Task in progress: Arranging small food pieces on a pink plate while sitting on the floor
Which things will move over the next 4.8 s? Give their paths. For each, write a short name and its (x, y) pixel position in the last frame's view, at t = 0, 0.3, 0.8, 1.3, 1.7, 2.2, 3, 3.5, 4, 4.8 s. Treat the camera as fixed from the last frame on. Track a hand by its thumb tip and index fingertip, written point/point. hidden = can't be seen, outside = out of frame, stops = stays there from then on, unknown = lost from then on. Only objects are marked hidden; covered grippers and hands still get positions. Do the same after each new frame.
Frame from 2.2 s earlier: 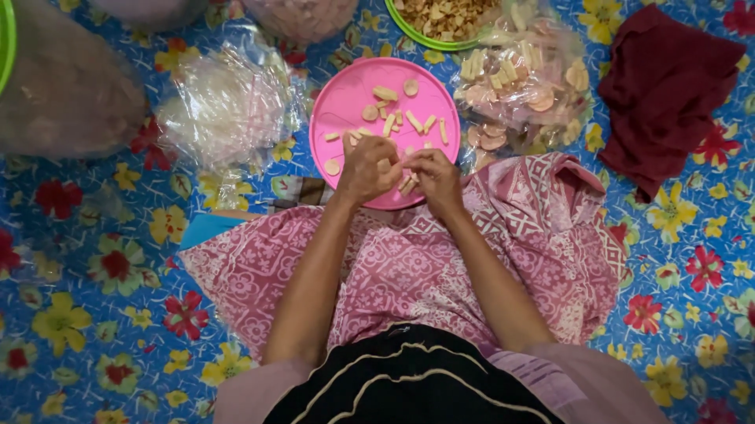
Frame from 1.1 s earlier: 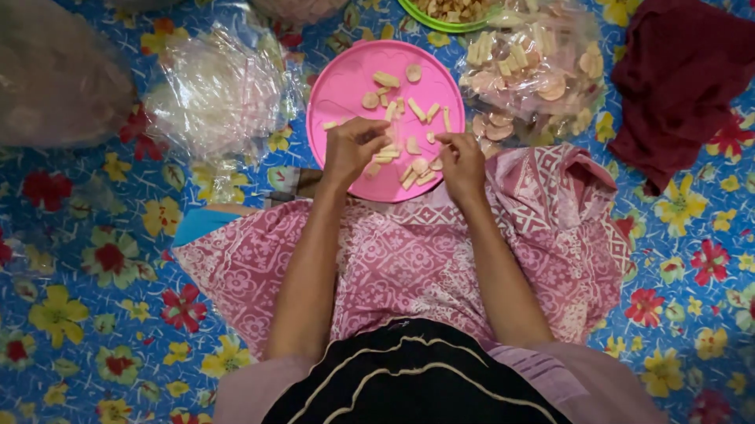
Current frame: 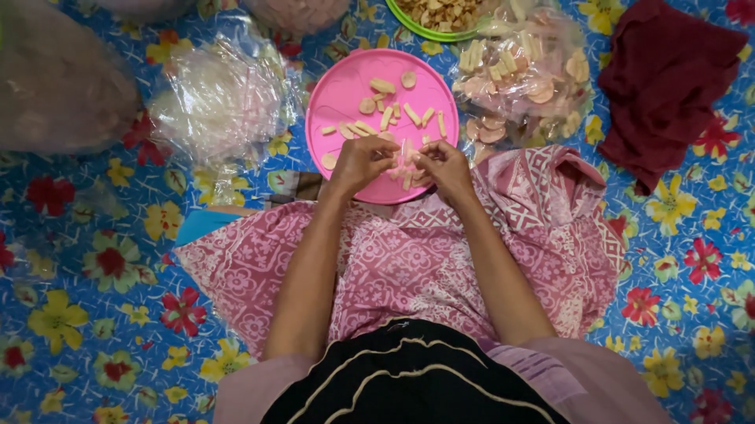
small clear plastic bag: (403, 160) (405, 160) (403, 158) (375, 130) (391, 146) (400, 154) (401, 152) (398, 153) (398, 159) (393, 161)
left hand: (396, 165)/(400, 147) (400, 166)/(405, 147) (404, 159)/(409, 137) (374, 129)/(369, 110) (387, 153)/(388, 126) (393, 159)/(394, 131) (399, 154)/(399, 120) (400, 153)/(403, 124) (400, 163)/(405, 133) (391, 154)/(391, 151)
right hand: (413, 160)/(419, 152) (412, 157)/(413, 150) (404, 154)/(404, 143) (410, 152)/(411, 137) (404, 153)/(410, 145) (414, 149)/(420, 142) (408, 151)/(416, 134) (408, 152)/(411, 138) stops

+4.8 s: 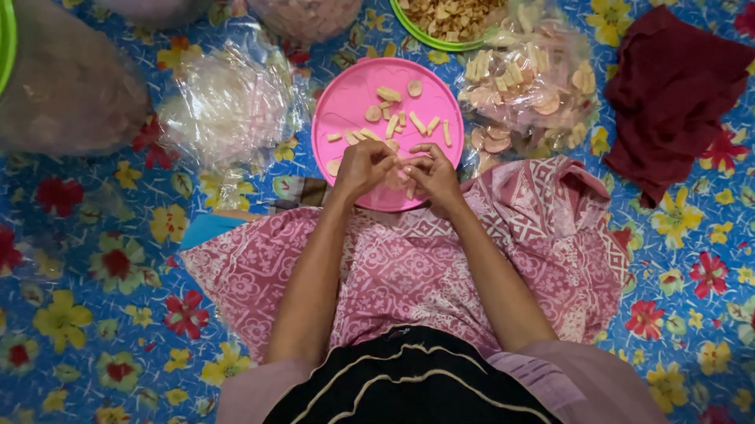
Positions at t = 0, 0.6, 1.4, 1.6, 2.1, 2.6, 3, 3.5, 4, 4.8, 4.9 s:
small clear plastic bag: (398, 168) (401, 163) (405, 169) (399, 166) (365, 119) (380, 125) (396, 146) (400, 149) (403, 151) (404, 157) (404, 159)
round food slice: (390, 147) (390, 147) (390, 147) (390, 147) (390, 147) (395, 148) (415, 150) (419, 152) (414, 152) hidden hidden
left hand: (396, 162)/(395, 158) (403, 163)/(394, 126) (402, 168)/(409, 150) (394, 160)/(400, 142) (363, 125)/(356, 106) (370, 136)/(368, 114) (393, 156)/(396, 131) (392, 155)/(393, 130) (391, 165)/(397, 137) (401, 161)/(401, 134) (399, 164)/(398, 139)
right hand: (406, 171)/(413, 150) (412, 161)/(423, 139) (410, 167)/(419, 143) (413, 164)/(421, 142) (403, 147)/(397, 136) (386, 152)/(396, 149) (419, 159)/(424, 148) (423, 159)/(428, 149) (419, 157)/(424, 147) (412, 159)/(417, 142) (413, 162)/(415, 145)

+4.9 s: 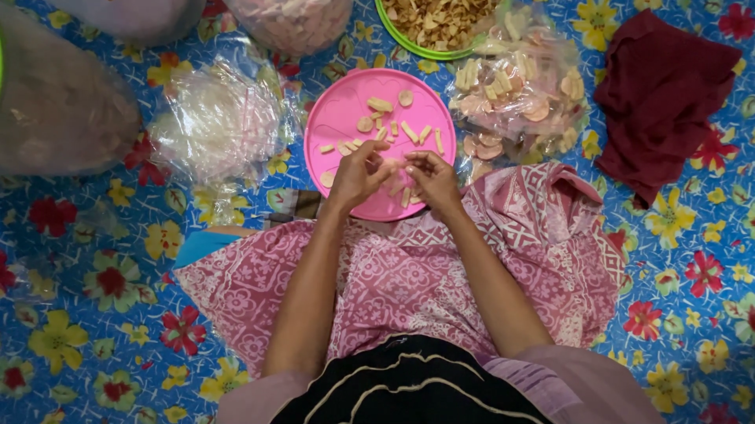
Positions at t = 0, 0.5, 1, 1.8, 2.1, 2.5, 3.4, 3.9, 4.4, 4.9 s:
small clear plastic bag: (398, 168) (396, 180) (396, 187) (429, 142) (562, 15) hidden hidden hidden hidden hidden
left hand: (392, 174)/(390, 149) (393, 173)/(392, 168) (392, 170)/(391, 167) (362, 140)/(362, 128) (368, 142)/(370, 132) (345, 132)/(348, 121) (260, 143)/(256, 133) (267, 134)/(255, 123) (257, 129)/(228, 113) (251, 122)/(248, 123)
right hand: (407, 172)/(407, 155) (396, 183)/(402, 163) (395, 180)/(397, 173) (430, 157)/(434, 143) (571, 36)/(578, 23) (512, 81)/(512, 69) (413, 174)/(411, 166) stops

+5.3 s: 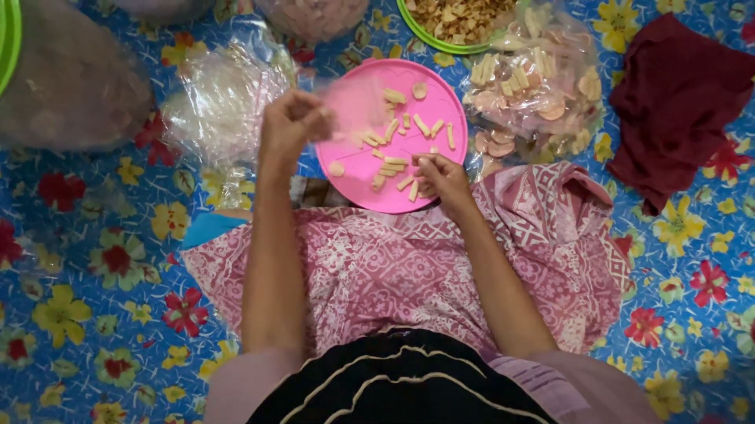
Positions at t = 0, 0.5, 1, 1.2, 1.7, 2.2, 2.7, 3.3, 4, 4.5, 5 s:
small clear plastic bag: (352, 108) (392, 177) (400, 174) (401, 174) (410, 148) (411, 147) (410, 149) (410, 161) (411, 171) (410, 171) (365, 116)
left hand: (325, 113)/(319, 103) (385, 162)/(375, 128) (387, 158)/(390, 143) (389, 157)/(387, 153) (363, 133)/(360, 131) (296, 143)/(283, 133) (393, 151)/(395, 141) (417, 168)/(411, 159) (410, 173)/(408, 163) (410, 168)/(411, 166) (337, 111)/(337, 104)
right hand: (421, 159)/(416, 154) (420, 164)/(412, 158) (413, 163)/(409, 168) (416, 158)/(412, 167) (444, 156)/(435, 156) (433, 164)/(428, 155) (424, 166)/(426, 161) (409, 172)/(410, 169) (418, 162)/(414, 161) (418, 167)/(418, 159) (442, 158)/(438, 152)

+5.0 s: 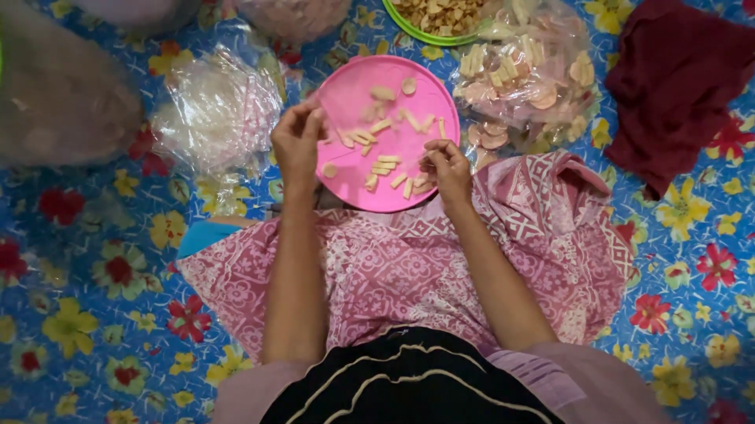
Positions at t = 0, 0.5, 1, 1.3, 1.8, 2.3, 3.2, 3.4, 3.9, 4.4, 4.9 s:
small clear plastic bag: (348, 115) (274, 65) (352, 126) (396, 170) (389, 169) (399, 173) (399, 172) (399, 172) (401, 176) (400, 173) (391, 154)
left hand: (320, 112)/(319, 105) (265, 80)/(265, 68) (361, 122)/(362, 109) (395, 177)/(401, 150) (383, 162)/(381, 141) (402, 165)/(399, 158) (399, 160)/(400, 161) (398, 162)/(395, 165) (395, 166)/(390, 169) (401, 170)/(394, 176) (373, 149)/(380, 130)
right hand: (431, 153)/(427, 147) (421, 156)/(416, 146) (416, 161)/(410, 149) (406, 173)/(399, 162) (399, 174)/(398, 169) (404, 164)/(402, 162) (399, 168)/(400, 169) (404, 167)/(408, 165) (409, 173)/(406, 170) (405, 170)/(401, 162) (410, 164)/(409, 150)

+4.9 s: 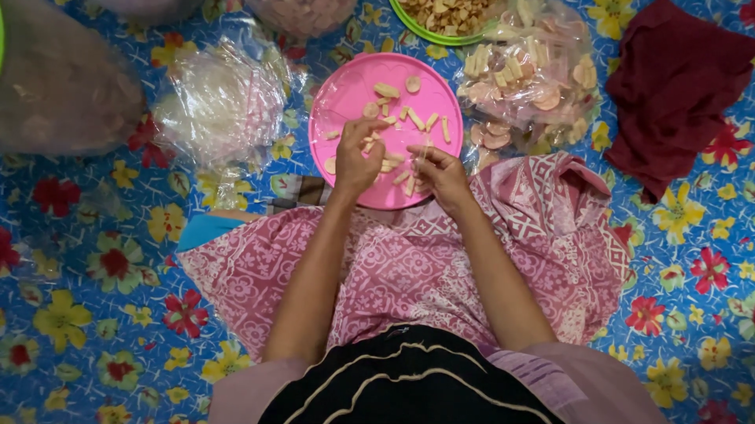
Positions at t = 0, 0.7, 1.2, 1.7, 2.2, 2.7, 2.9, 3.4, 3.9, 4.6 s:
small clear plastic bag: (396, 151) (404, 164) (405, 167) (403, 164) (396, 158) (398, 167) (399, 167) (398, 167) (387, 146) (389, 154)
pale food stick: (401, 178) (401, 178) (401, 178) (401, 178) (403, 169) (406, 159) (403, 163) hidden hidden hidden
left hand: (379, 145)/(387, 126) (403, 153)/(403, 134) (405, 170)/(408, 150) (402, 162)/(403, 153) (394, 153)/(394, 145) (394, 163)/(393, 154) (396, 165)/(398, 154) (399, 164)/(402, 150) (384, 148)/(382, 134) (389, 157)/(389, 141)
right hand: (416, 161)/(414, 147) (422, 167)/(416, 156) (416, 173)/(408, 158) (414, 166)/(411, 156) (401, 185)/(399, 179) (405, 173)/(412, 160) (406, 171)/(411, 160) (421, 173)/(422, 151) (402, 176)/(397, 171) (413, 167)/(411, 152)

